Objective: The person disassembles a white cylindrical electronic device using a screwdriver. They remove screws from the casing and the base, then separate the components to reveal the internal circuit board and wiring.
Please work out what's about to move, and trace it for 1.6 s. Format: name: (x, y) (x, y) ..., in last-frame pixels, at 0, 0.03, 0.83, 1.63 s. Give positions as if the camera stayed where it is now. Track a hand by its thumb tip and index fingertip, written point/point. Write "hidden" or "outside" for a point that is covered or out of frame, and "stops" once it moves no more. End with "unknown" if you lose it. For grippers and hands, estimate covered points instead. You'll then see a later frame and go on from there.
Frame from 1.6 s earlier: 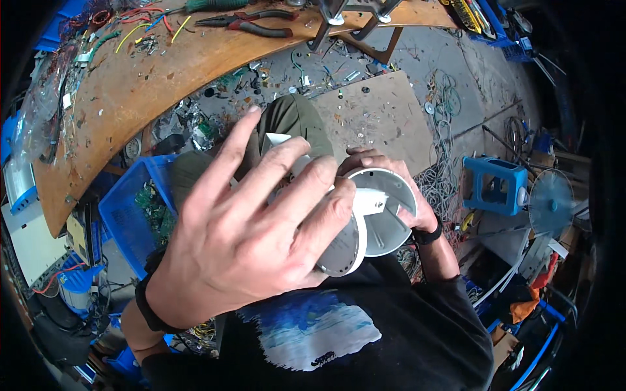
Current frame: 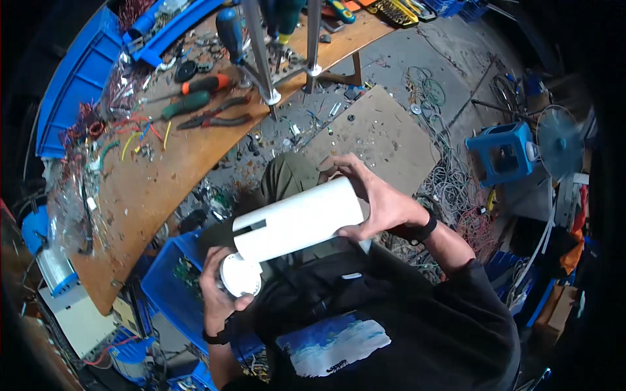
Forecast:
white cylindrical device with round base: (296, 221) (293, 218) (293, 236) (305, 199)
left hand: (259, 293)/(233, 249) (260, 289)/(234, 248) (277, 256)/(263, 237) (301, 270)/(272, 228)
right hand: (341, 235)/(325, 166) (335, 233)/(325, 162) (307, 275)/(296, 241) (327, 183)/(332, 153)

